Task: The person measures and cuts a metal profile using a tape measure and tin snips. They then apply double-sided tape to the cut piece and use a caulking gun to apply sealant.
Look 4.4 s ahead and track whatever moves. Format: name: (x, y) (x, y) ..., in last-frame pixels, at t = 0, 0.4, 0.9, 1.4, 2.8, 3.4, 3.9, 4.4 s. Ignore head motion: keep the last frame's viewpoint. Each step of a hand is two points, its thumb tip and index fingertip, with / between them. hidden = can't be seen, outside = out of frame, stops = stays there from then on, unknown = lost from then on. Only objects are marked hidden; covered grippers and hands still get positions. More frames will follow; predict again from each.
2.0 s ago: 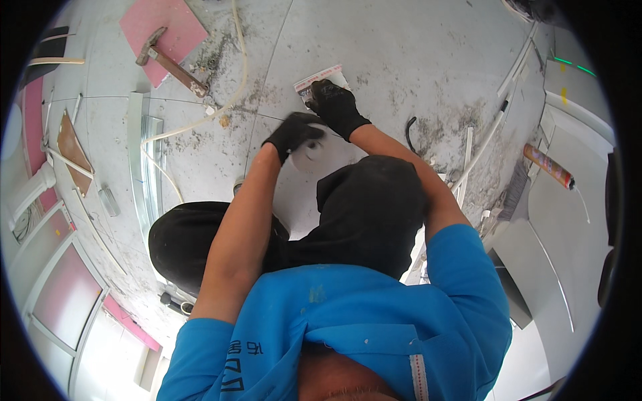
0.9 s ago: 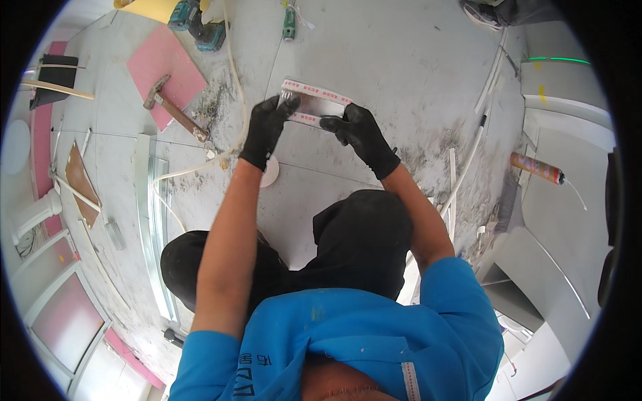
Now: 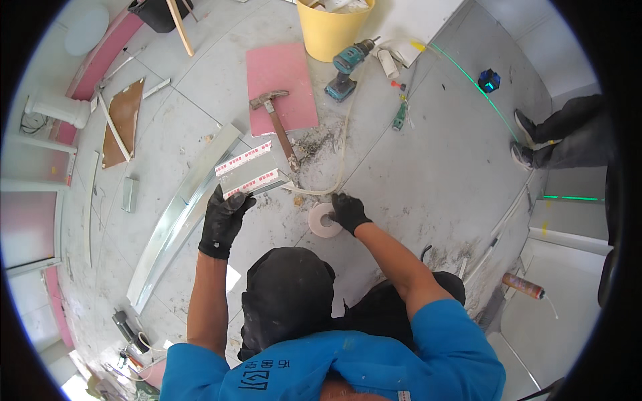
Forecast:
short taped metal profile piece: (248, 170) (260, 148) (235, 164) (242, 172) (222, 137) (249, 149) (242, 158) (252, 161)
roll of double-sided tape: (325, 220) (343, 243) (345, 244) hidden (256, 190) stops
peeled tape backing strip: (252, 184) (260, 160) hidden hidden (249, 234) hidden hidden hidden
peeled tape backing strip: (244, 158) (262, 135) (246, 151) hidden (234, 125) (264, 138) (260, 149) (277, 169)
left hand: (241, 193)/(238, 169) (244, 166)/(243, 153) (224, 169)/(223, 163) (229, 162)/(235, 157) (190, 144)/(201, 124) (211, 146)/(221, 137) (212, 153)/(223, 145) (219, 154)/(231, 137)
right hand: (331, 214)/(337, 199) (351, 236)/(351, 225) (345, 241)/(352, 224) (236, 155)/(244, 151) (259, 200)/(259, 178) (251, 119)/(259, 113) (251, 126)/(261, 122) (263, 129)/(263, 122)

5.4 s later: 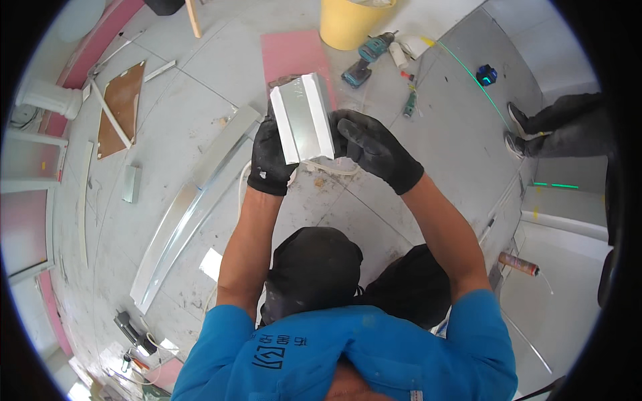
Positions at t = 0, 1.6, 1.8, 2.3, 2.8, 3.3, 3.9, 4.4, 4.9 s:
short taped metal profile piece: (302, 118) (399, 238) (421, 243) (237, 245) outside outside (67, 379) (79, 350) (117, 342)
left hand: (272, 115)/(289, 89) (366, 300)/(355, 306) (366, 294)/(358, 293) outside unknown
right hand: (344, 122)/(326, 123) (404, 257)/(405, 251) (425, 255)/(426, 257) (298, 342)/(275, 313) unknown

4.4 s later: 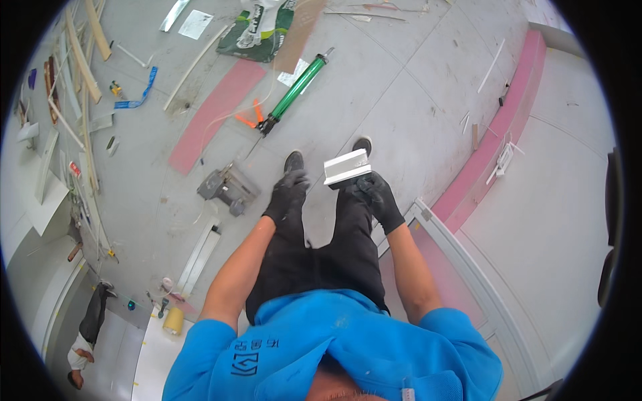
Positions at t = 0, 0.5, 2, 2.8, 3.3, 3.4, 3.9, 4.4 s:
short taped metal profile piece: (347, 168) (342, 87) (346, 75) stops
green caulking gun with orange handle: (293, 94) (293, 94) (419, 24) (419, 97) stops
left hand: (305, 182)/(305, 172) (295, 111)/(279, 92) outside (384, 65)/(391, 69) (379, 66)/(384, 70) (379, 66)/(384, 70) (381, 64)/(385, 70) (385, 70)/(387, 77)
right hand: (361, 180)/(358, 178) (354, 92)/(351, 90) (417, 75)/(431, 57) (446, 163)/(452, 141) (439, 152)/(439, 132) (438, 151)/(438, 132) (441, 151)/(441, 135) (449, 156)/(448, 141)

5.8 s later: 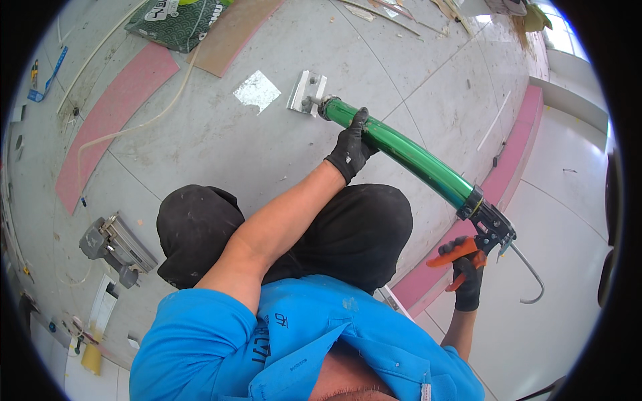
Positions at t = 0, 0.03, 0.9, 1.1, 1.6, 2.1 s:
short taped metal profile piece: (307, 93) (307, 93) (307, 93) (307, 93) (335, 42) (273, 56)
green caulking gun with orange handle: (421, 162) (422, 162) (413, 158) (457, 108) (460, 124) (403, 142)
left hand: (362, 109)/(368, 119) (361, 108)/(368, 118) (402, 120)/(396, 119) (390, 114)/(380, 89) (310, 37)/(317, 38) (249, 60)/(258, 58)
right hand: (460, 263)/(458, 240) (459, 263)/(458, 240) (435, 252)/(436, 242) (438, 241)/(439, 238) (436, 237)/(438, 229) (426, 246)/(427, 235)

